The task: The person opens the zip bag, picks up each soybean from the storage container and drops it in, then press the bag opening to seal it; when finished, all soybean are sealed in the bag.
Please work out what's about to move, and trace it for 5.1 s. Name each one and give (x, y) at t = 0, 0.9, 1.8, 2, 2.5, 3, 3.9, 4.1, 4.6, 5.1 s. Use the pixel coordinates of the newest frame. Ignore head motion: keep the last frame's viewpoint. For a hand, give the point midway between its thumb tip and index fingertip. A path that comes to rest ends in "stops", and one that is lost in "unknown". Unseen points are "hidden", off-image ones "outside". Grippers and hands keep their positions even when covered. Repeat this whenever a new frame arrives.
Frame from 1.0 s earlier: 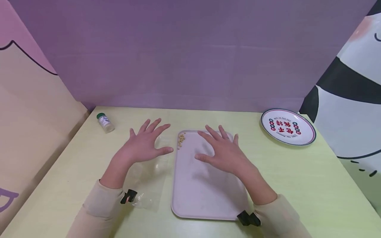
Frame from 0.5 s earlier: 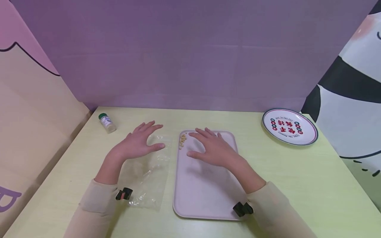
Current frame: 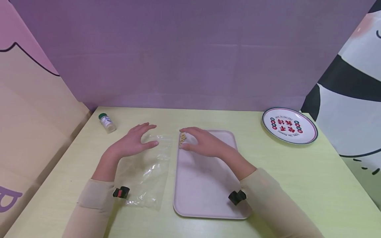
clear plastic zip bag: (148, 171) (148, 171) (148, 171) (148, 171) (148, 171) (145, 170) (145, 169) (146, 164) (146, 153) (149, 150)
left hand: (165, 134) (153, 133) (148, 134) (147, 135) (145, 138) (145, 137) (143, 130) (142, 125) (150, 121) (166, 125)
right hand: (188, 137) (175, 131) (170, 132) (170, 133) (173, 136) (172, 138) (173, 132) (176, 129) (183, 127) (185, 130)

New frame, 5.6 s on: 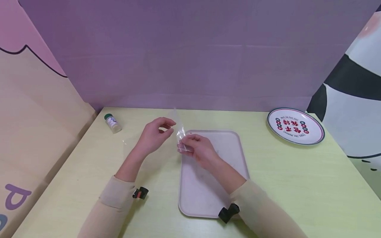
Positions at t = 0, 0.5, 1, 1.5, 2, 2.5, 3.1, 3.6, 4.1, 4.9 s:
clear plastic zip bag: (155, 147) (156, 148) (160, 146) (166, 145) (169, 143) (170, 142) (173, 141) (174, 142) (175, 144) (175, 148)
left hand: (182, 127) (187, 132) (189, 138) (189, 141) (191, 140) (193, 143) (197, 143) (196, 141) (194, 136) (195, 139)
right hand: (190, 138) (188, 145) (189, 149) (189, 151) (194, 138) stops

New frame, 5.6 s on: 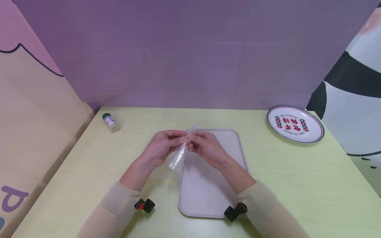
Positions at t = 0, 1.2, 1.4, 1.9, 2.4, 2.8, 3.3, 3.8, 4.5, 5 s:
clear plastic zip bag: (177, 150) (181, 141) (181, 141) (176, 143) (177, 144) (176, 142) (178, 144) (177, 142) (176, 141) (174, 141)
left hand: (193, 136) (180, 132) (178, 132) (171, 133) (168, 135) (173, 133) (176, 136) stops
right hand: (196, 137) (206, 135) (208, 134) (210, 134) (212, 138) (206, 137) (205, 137) (207, 137) (204, 139) (200, 135)

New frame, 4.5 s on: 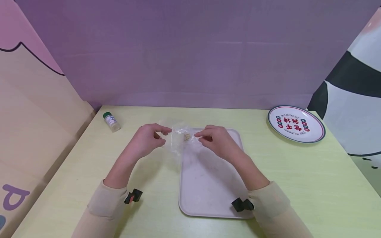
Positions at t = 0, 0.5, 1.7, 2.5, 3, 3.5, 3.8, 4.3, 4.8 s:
clear plastic zip bag: (177, 140) (175, 140) (165, 142) (165, 140) (168, 141) stops
left hand: (176, 135) (176, 137) (167, 134) (167, 130) (169, 131) stops
right hand: (205, 138) (201, 135) (198, 140) (196, 142) (196, 142) (197, 142) (196, 142) stops

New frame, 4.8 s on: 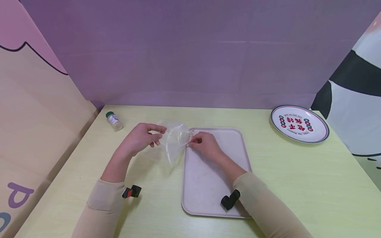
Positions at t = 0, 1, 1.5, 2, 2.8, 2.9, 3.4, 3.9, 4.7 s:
small yellow soybean: (189, 144) (193, 131) (191, 128) (188, 127) (182, 135) (181, 135) hidden hidden hidden
right hand: (197, 144) (201, 131) (200, 128) (196, 128) (190, 135) (190, 135) (194, 129) (198, 125) (200, 134)

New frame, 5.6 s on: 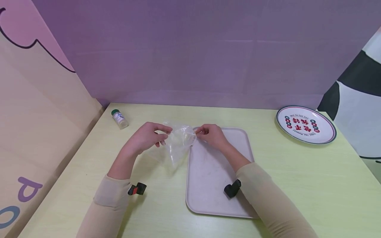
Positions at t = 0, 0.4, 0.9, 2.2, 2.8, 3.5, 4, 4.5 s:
small yellow soybean: hidden hidden (197, 134) (199, 129) (197, 126) (191, 126) (187, 131) (184, 136)
right hand: (204, 134) (204, 135) (205, 136) (207, 129) (204, 127) (198, 127) (194, 131) (192, 136)

